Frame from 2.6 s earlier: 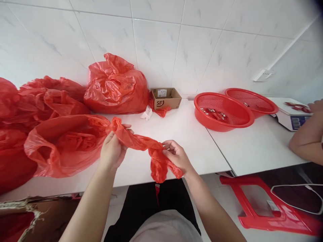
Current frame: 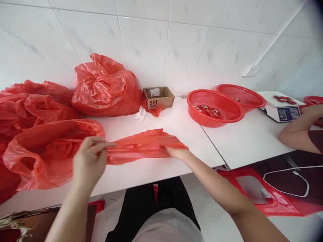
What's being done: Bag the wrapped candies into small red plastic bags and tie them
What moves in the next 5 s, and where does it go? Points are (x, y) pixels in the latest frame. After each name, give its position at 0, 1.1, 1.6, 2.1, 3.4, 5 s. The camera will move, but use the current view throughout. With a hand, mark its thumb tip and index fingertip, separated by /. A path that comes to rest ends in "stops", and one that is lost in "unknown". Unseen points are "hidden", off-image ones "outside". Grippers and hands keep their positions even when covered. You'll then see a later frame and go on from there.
small red plastic bag: (144, 146) (155, 154) (158, 152) (160, 162) (161, 160) (157, 160)
red plastic colander basket: (216, 108) (216, 108) (214, 109) (200, 123) stops
red and gold candy packet: hidden hidden hidden (206, 132) (162, 156) (162, 156)
dark wrapped candy: hidden hidden hidden hidden (213, 131) (147, 166)
left hand: (109, 149)/(121, 145) (144, 165)/(151, 153) (140, 162)/(139, 153) (140, 163)/(138, 154) (143, 164)/(137, 149) (144, 163)/(134, 145)
right hand: (160, 143)/(159, 142) (171, 154)/(161, 139) (205, 121)/(205, 116) (197, 127)/(199, 120) (198, 122)/(195, 118) (146, 147)/(146, 146)

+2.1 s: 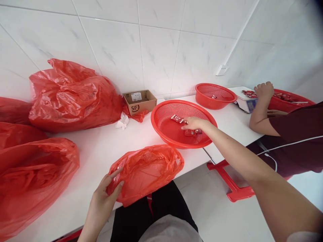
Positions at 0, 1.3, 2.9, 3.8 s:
red and gold candy packet: (190, 132) (148, 166) stops
dark wrapped candy: hidden (195, 131) (132, 182) (128, 181)
red and white wrapped candy: (177, 119) (177, 119) (177, 119) (167, 119)
red candy packet with white label: hidden hidden (144, 168) (140, 183)
left hand: (123, 179)/(122, 168) (127, 180)/(119, 163) (127, 179)/(114, 160) (114, 175)/(103, 164)
right hand: (181, 128)/(182, 121) (181, 124)/(178, 120) (129, 160)/(128, 158) (167, 125)/(163, 124)

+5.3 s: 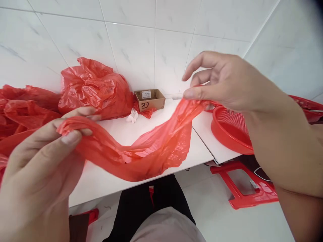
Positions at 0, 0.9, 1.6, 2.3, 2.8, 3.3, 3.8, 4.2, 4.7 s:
small red plastic bag: (144, 156) (139, 149) (142, 157) (153, 158) (143, 149) (142, 152) (144, 162) (148, 155) (142, 158)
left hand: (76, 132)/(78, 124) (143, 132)/(140, 138) (133, 138)/(139, 129) (151, 143)/(153, 139) (137, 134)/(137, 142) (127, 137)/(132, 136) (140, 140)/(143, 145) (138, 142)/(135, 144) (140, 151)/(138, 149)
right hand: (179, 99)/(178, 90) (144, 134)/(142, 126) (147, 131)/(146, 133) (142, 132)/(144, 134) (139, 148)/(150, 123) (152, 151)/(149, 158) (150, 121)/(149, 129) (150, 134)/(152, 133) (146, 147)/(143, 142)

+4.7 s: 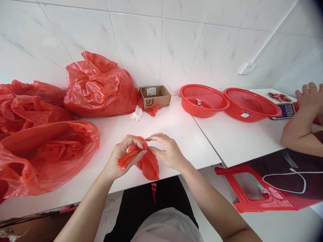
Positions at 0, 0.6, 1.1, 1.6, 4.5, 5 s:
small red plastic bag: (145, 160) (140, 170) (140, 168) (137, 162) hidden hidden
small red plastic bag: hidden hidden hidden hidden (61, 143) (87, 131)
left hand: (144, 152)/(142, 150) (141, 148)/(134, 146) (141, 148)/(139, 144) (142, 147)/(139, 140) (70, 145)/(72, 147) unknown
right hand: (150, 148)/(147, 142) (148, 154)/(148, 155) (146, 153)/(147, 154) (146, 150)/(147, 149) (164, 158)/(165, 161) (202, 112)/(204, 106)

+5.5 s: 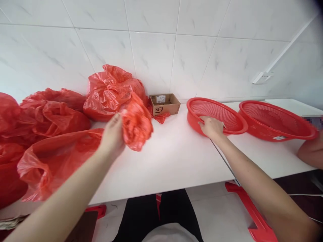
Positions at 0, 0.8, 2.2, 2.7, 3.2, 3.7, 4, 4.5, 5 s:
small red plastic bag: (136, 122) (164, 151) (157, 163) (162, 164) (176, 172) (173, 176) (170, 163) (170, 164) (169, 162)
red plastic colander basket: (217, 118) (200, 122) stops
red square candy packet: hidden (199, 132) (199, 132) (199, 132) (198, 131) (195, 120) (169, 168) (174, 160) (174, 160)
left hand: (131, 113)/(129, 118) (120, 155)/(115, 164) (128, 166)/(126, 170) (138, 159)/(141, 156) (148, 170)/(151, 166) (150, 166)/(146, 154) (156, 163)/(148, 148) (152, 166)/(146, 148) (153, 161)/(146, 145)
right hand: (199, 123)/(198, 121) (188, 152)/(190, 151) (177, 172)/(172, 161) (182, 185)/(174, 177) (196, 134)/(197, 127) (200, 123)/(193, 120) (175, 158)/(168, 155) (184, 136)/(178, 134) (193, 131)/(192, 129)

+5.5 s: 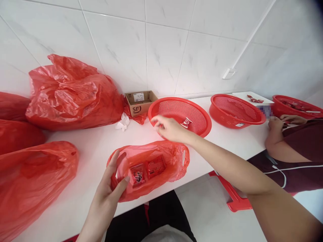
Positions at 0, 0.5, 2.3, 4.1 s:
small red plastic bag: (149, 169) (145, 171) (143, 172) (142, 174)
red and white wrapped candy: (186, 123) (186, 123) (183, 124) (140, 178)
left hand: (128, 171)/(118, 151) (122, 174)/(110, 153) (118, 174)/(105, 156) (121, 178)/(104, 158)
right hand: (155, 128)/(152, 123) (166, 128)/(163, 127) (184, 130)/(182, 128) unknown

